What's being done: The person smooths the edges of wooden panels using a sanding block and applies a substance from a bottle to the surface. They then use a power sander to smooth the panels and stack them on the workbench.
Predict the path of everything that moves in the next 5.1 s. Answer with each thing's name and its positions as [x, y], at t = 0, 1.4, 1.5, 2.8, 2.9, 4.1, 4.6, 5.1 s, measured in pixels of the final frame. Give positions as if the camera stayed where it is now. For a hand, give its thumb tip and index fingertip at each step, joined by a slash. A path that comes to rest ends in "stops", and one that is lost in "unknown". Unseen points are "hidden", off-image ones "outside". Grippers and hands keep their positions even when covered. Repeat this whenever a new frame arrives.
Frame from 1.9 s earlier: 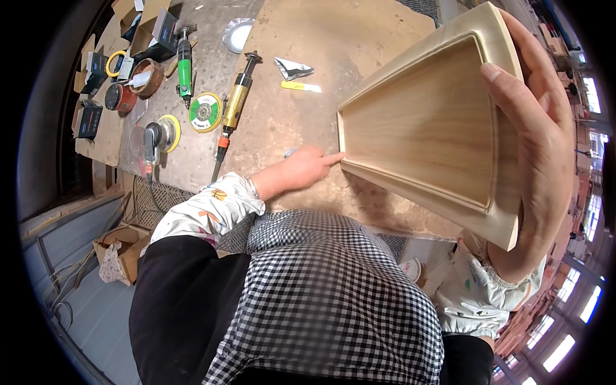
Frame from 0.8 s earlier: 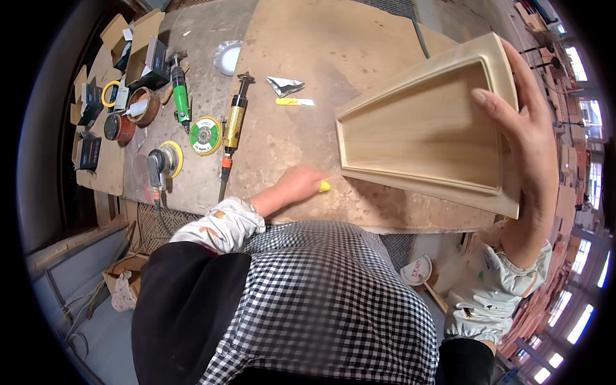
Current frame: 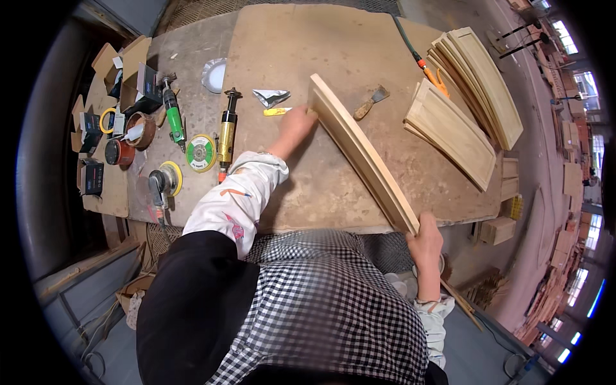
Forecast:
curved wooden panel: [366, 154] [365, 141] [364, 142] [364, 142] [365, 140] [466, 182] [475, 186] [480, 189]
folded gray sandpaper: hidden hidden hidden [355, 133] [380, 162] hidden hidden hidden
left hand: [314, 114]/[310, 113] [362, 184]/[356, 188] [373, 203]/[367, 206] [314, 104]/[311, 112] [333, 133]/[331, 141] [370, 146]/[367, 145] [371, 178]/[368, 180] [370, 184]/[365, 183]
right hand: [410, 229]/[418, 217] [404, 197]/[407, 184] [404, 197]/[408, 184] [403, 200]/[408, 186] [403, 200]/[408, 187] [519, 177]/[521, 127] [517, 189]/[522, 140] [511, 194]/[521, 145]

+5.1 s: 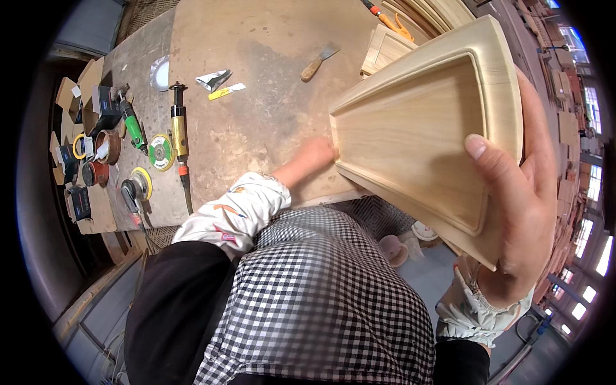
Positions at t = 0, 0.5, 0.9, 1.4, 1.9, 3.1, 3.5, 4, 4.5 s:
curved wooden panel: [428, 135] [425, 136] [425, 132] [431, 133] [419, 134] [451, 144] [447, 146] [463, 142] [427, 129]
folded gray sandpaper: [213, 80] [213, 80] [213, 80] [213, 80] [213, 80] [319, 171] [314, 147] [322, 174] [316, 178]
left hand: [334, 148]/[331, 148] [334, 142]/[327, 143] [330, 139]/[326, 142] [319, 151]/[319, 146] [285, 120]/[281, 109] [331, 149]/[328, 152] [327, 126]/[321, 127] [332, 143]/[328, 147] [332, 155]/[326, 157]
right hand: [474, 138]/[489, 67] [469, 137]/[497, 77] [488, 136]/[500, 81] [488, 129]/[499, 75] [490, 138]/[501, 82] [492, 137]/[504, 77] [487, 137]/[495, 67] [496, 140]/[496, 67] [479, 132]/[488, 67]

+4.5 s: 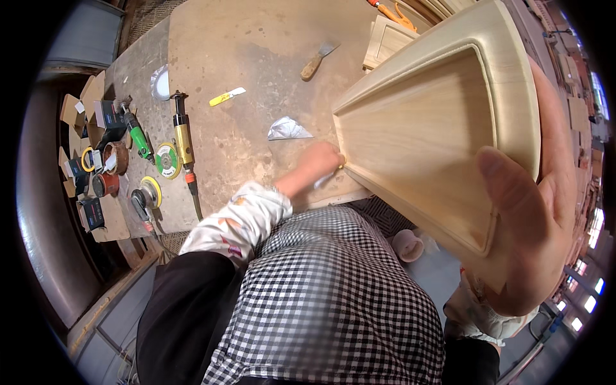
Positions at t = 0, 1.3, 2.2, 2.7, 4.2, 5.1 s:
curved wooden panel: [435, 137] [423, 137] [443, 144] [458, 143] [461, 138] [447, 130]
folded gray sandpaper: [323, 180] hidden [250, 90] stops
left hand: [342, 154]/[336, 156] [293, 103]/[289, 99] [343, 139]/[340, 144] [341, 140]/[338, 143] [341, 124]/[335, 131] [328, 142]/[330, 137]
right hand: [496, 146]/[504, 62] [501, 145]/[513, 61] [504, 136]/[520, 63] [519, 137]/[525, 73] [509, 139]/[516, 55] [499, 118]/[521, 58]

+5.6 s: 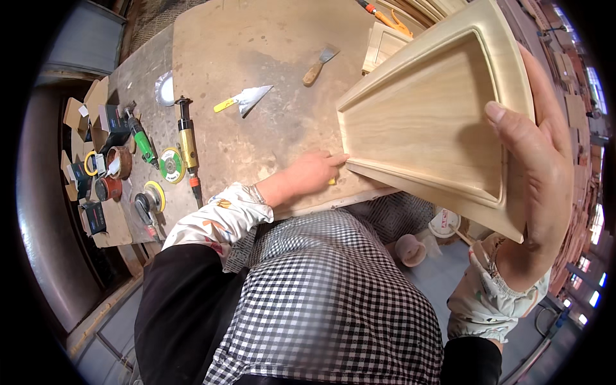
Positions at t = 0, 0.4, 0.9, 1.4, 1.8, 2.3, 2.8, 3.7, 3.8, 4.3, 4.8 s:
curved wooden panel: [438, 123] [447, 150] [356, 136] [400, 140] [313, 116] [333, 122] [322, 118] [323, 122] [325, 124] [327, 118] [324, 114]
folded gray sandpaper: hidden [322, 194] [331, 139] [332, 139] [316, 142] [300, 144] hidden hidden hidden hidden [202, 100]
folded gray sandpaper: [251, 98] [251, 98] [251, 98] [251, 98] [251, 98] [251, 98] [251, 98] [251, 98] [251, 98] [251, 98] [280, 124]
left hand: [329, 181]/[333, 177] [332, 164]/[340, 169] [337, 111]/[344, 114] [341, 106]/[341, 115] [276, 103]/[278, 106] [303, 110]/[301, 112] [342, 162]/[343, 166] [320, 136]/[318, 142] [285, 105]/[284, 109] [350, 178]/[346, 178] [259, 85]/[257, 76]
right hand: [496, 104]/[497, 49] [524, 175]/[533, 119] [383, 223]/[393, 185] [416, 141]/[419, 120] [343, 137]/[341, 119] [380, 166]/[379, 145] [363, 161]/[360, 139] [370, 165]/[366, 142] [371, 165]/[366, 142] [372, 162]/[369, 138] [367, 160]/[367, 137]

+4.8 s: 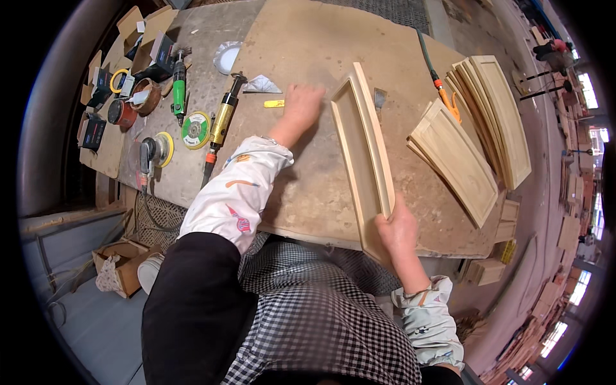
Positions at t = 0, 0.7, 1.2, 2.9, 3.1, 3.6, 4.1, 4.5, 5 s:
curved wooden panel: [364, 159] [367, 164] [354, 160] [358, 143] [360, 142] [356, 141] [359, 150] [358, 149] [359, 154]
folded gray sandpaper: [320, 148] [336, 196] [326, 171] [294, 84] stops
left hand: [317, 101]/[319, 93] [350, 176]/[350, 181] [341, 156]/[341, 158] [285, 92]/[289, 85] [272, 85]/[274, 80] [289, 88]/[293, 83] [333, 102]/[327, 103] [350, 219]/[343, 222] [329, 97]/[324, 100]
right hand: [382, 216]/[390, 196] [382, 209]/[391, 190] [372, 215]/[378, 195] [376, 210]/[384, 191] [374, 207]/[383, 190] [371, 209]/[379, 196] [372, 206]/[381, 187] [375, 200]/[382, 183] [376, 202]/[382, 184]

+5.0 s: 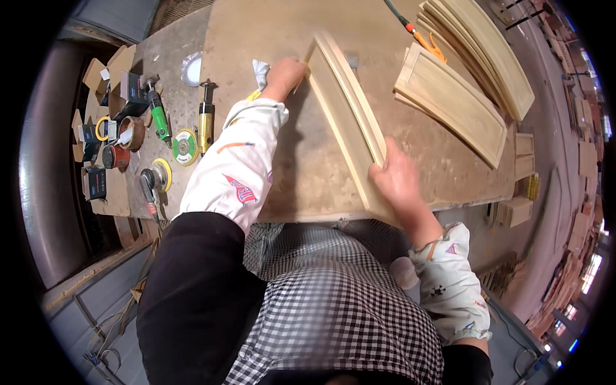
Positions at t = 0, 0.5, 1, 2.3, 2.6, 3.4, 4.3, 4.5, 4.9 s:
curved wooden panel: [346, 120] [344, 118] [345, 113] [334, 102] [338, 101] [354, 118] [352, 114] [352, 113] [429, 156]
folded gray sandpaper: hidden hidden [319, 145] [300, 101] [307, 113] hidden hidden hidden [267, 132]
left hand: [305, 73]/[302, 77] [351, 172]/[346, 176] [328, 114]/[327, 121] [305, 75]/[307, 81] [311, 79]/[310, 85] [350, 161]/[346, 163] [331, 168]/[328, 165] [290, 126]/[280, 106] [352, 154]/[351, 135]
right hand: [376, 165]/[379, 145] [376, 167]/[380, 144] [377, 165]/[380, 146] [360, 178]/[365, 166] [363, 179]/[369, 164] [380, 161]/[385, 139] [378, 160]/[388, 141] [377, 159]/[385, 147] [394, 188]/[399, 176]

